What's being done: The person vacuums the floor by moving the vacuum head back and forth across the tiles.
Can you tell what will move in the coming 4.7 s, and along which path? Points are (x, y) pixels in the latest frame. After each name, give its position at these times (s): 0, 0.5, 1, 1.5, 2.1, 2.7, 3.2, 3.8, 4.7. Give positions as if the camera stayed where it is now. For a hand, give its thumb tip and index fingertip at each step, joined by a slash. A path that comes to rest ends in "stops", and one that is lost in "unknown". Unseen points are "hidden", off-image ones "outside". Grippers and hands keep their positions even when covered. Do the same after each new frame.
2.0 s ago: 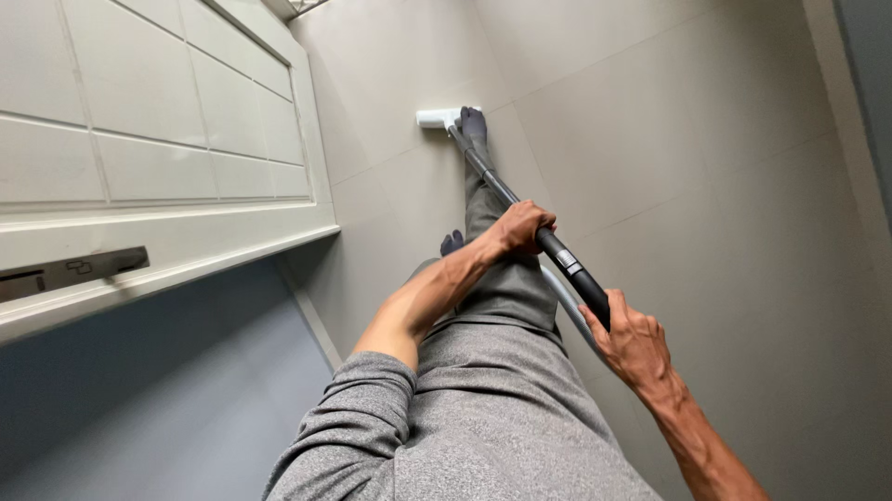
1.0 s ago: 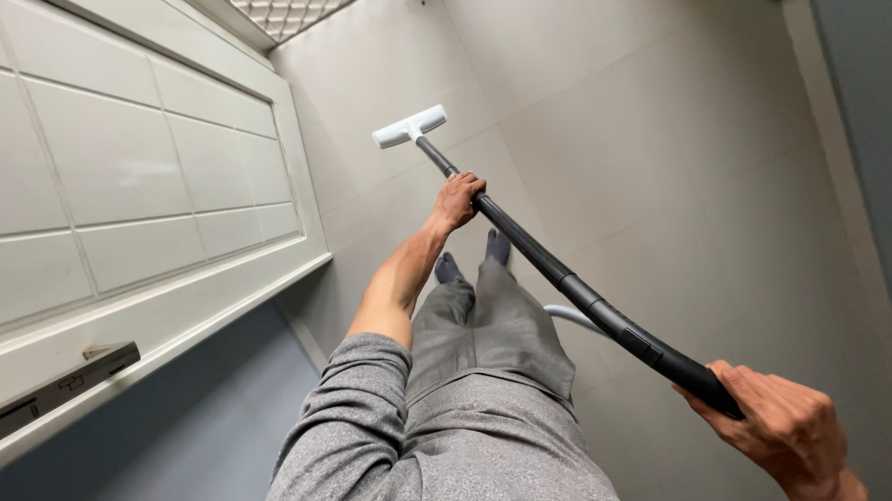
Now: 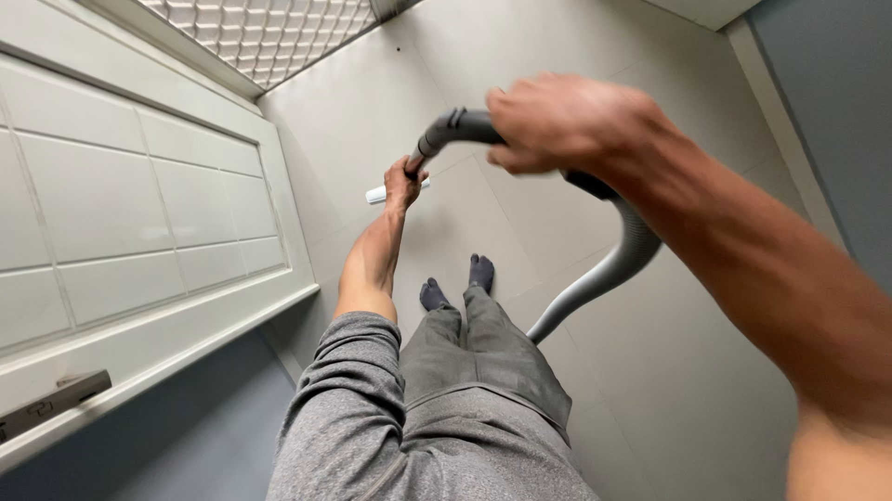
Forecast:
vacuum wand with white floor head and grey hose: (421, 156) (392, 119) (415, 91) (415, 91) (424, 119) (409, 143) (359, 191) (347, 224) (327, 222)
left hand: (424, 171)/(415, 163) (408, 151)/(396, 149) (411, 109)/(405, 121) (415, 98)/(404, 86) (417, 104)/(420, 111) (420, 146)/(419, 148) (381, 199)/(367, 200) (357, 243)/(359, 231) (365, 247)/(342, 243)
right hand: (503, 156)/(531, 140) (473, 40)/(483, 29) outside/(563, 3) (489, 83)/(535, 72) (464, 169)/(486, 162) (450, 202)/(465, 195) (390, 247)/(399, 243) (364, 271)/(378, 270) (359, 288)/(372, 282)

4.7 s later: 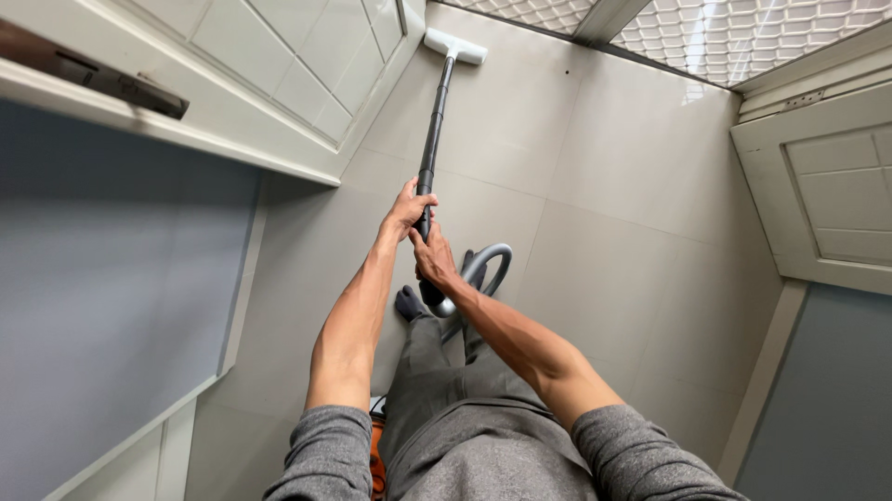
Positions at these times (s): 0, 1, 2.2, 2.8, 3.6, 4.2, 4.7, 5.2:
vacuum wand with white floor head and grey hose: (429, 156) (487, 108) (420, 184) (430, 147) (405, 166) (410, 153) (340, 194) (374, 182)
left hand: (434, 200)/(414, 180) (505, 135)/(480, 121) (431, 212)/(413, 187) (419, 177)/(431, 186) (368, 264)/(365, 244) (387, 226)/(381, 220) (289, 298)/(287, 299) (338, 273)/(337, 271)
right hand: (412, 229)/(423, 233) (499, 147)/(500, 167) (411, 230)/(412, 245) (442, 174)/(425, 193) (385, 185)/(392, 192) (404, 153)/(410, 160) (311, 224)/(321, 232) (358, 199)/(365, 207)

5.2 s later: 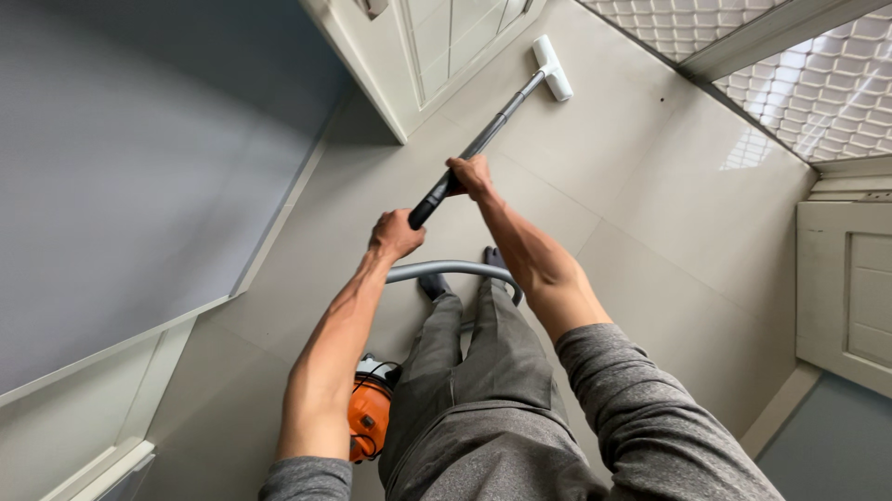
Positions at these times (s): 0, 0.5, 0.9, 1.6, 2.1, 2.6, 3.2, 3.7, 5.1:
vacuum wand with white floor head and grey hose: (477, 146) (552, 107) (493, 144) (445, 193) (557, 144) (580, 146) (482, 197) (562, 196) (553, 223)
left hand: (418, 227)/(416, 225) (506, 188)/(501, 186) (437, 232)/(434, 229) (374, 288)/(374, 288) (492, 222)/(491, 219) (511, 219)/(510, 216) (393, 288)/(392, 285) (499, 294)/(497, 286) (508, 334)/(504, 330)
right hand: (448, 159)/(451, 169) (525, 119)/(530, 130) (464, 159)/(468, 170) (409, 218)/(413, 229) (525, 156)/(528, 167) (544, 157)/(547, 169) (434, 219)/(449, 222) (525, 222)/(556, 207) (521, 250)/(547, 230)

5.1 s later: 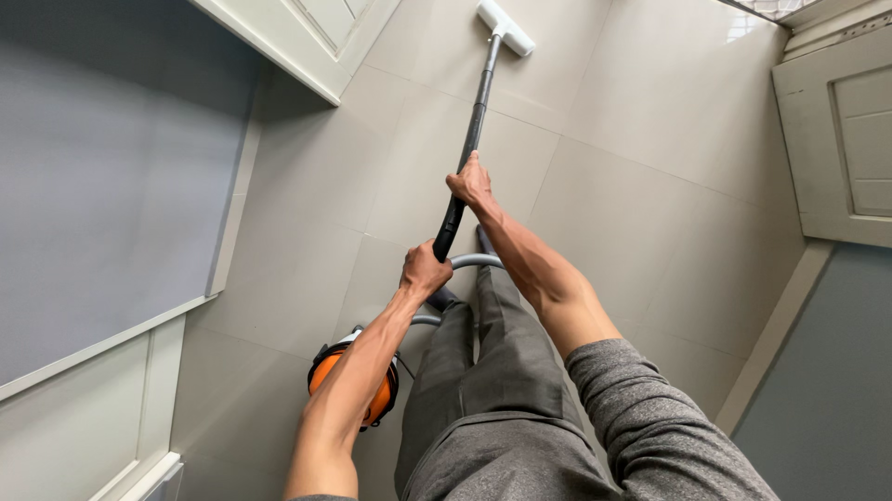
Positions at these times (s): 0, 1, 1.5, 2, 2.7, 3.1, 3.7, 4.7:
vacuum wand with white floor head and grey hose: (472, 135) (618, 56) (549, 70) (472, 131) (433, 174) (465, 88) (494, 40) outside
left hand: (444, 259)/(441, 256) (594, 172)/(589, 168) (551, 197)/(547, 199) (498, 251)/(493, 250) (458, 299)/(455, 299) (480, 215)/(476, 214) (516, 166)/(506, 160) (544, 100)/(534, 102)
right hand: (456, 177)/(482, 151) (594, 99)/(612, 81) (536, 118)/(545, 102) (471, 170)/(480, 141) (431, 213)/(443, 184) (461, 133)/(472, 114) (494, 80)/(503, 61) (507, 30)/(511, 16)

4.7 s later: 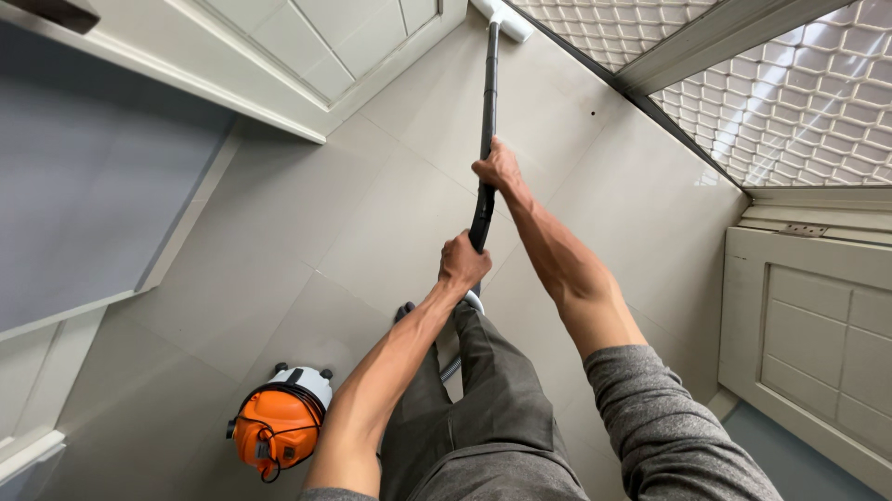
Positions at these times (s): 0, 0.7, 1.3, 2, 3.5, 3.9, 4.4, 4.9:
vacuum wand with white floor head and grey hose: (488, 125) (489, 113) (470, 154) (508, 139) (544, 196) (558, 186) (534, 243) (546, 251)
left hand: (484, 251)/(476, 247) (485, 234)/(475, 236) (458, 280)/(451, 287) (500, 257)/(494, 263) (533, 319)/(525, 322) (550, 309)/(542, 314) (522, 363)/(515, 369) (537, 371)/(530, 375)
right hand: (479, 162)/(488, 147) (480, 152)/(496, 129) (455, 193)/(472, 175) (498, 171)/(508, 155) (530, 226)/(543, 207) (542, 219)/(559, 195) (513, 263)/(528, 250) (528, 272)/(541, 257)

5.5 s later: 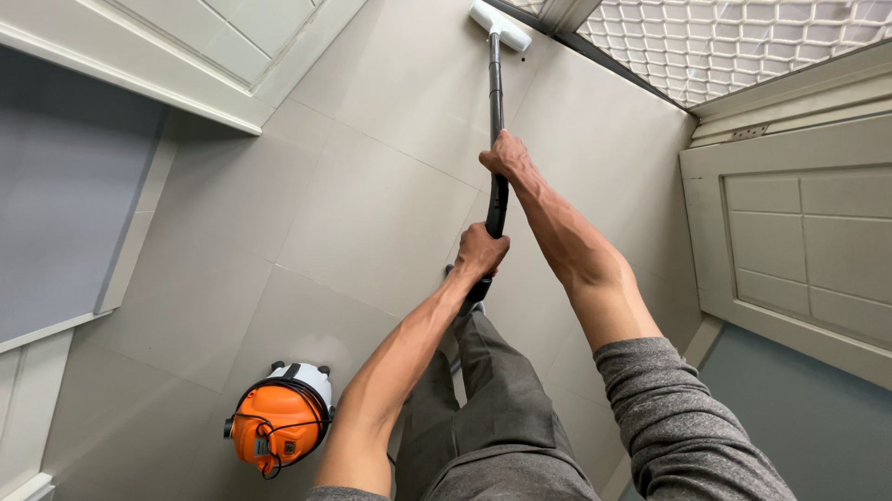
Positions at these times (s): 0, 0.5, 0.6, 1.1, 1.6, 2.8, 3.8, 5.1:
vacuum wand with white floor head and grey hose: (498, 122) (469, 165) (462, 183) (466, 222) (523, 161) (494, 226) (526, 176) (569, 198)
left hand: (501, 240)/(495, 248) (456, 290)/(452, 296) (447, 307)/(443, 314) (453, 346)/(448, 348) (519, 282)/(514, 287) (462, 346)/(458, 344) (494, 290)/(490, 291) (550, 312)/(544, 316)
right hand: (488, 156)/(500, 147) (458, 198)/(466, 195) (450, 213)/(459, 211) (454, 251)/(470, 237) (512, 192)/(523, 182) (473, 251)/(490, 239) (505, 203)/(518, 198) (552, 221)/(561, 213)

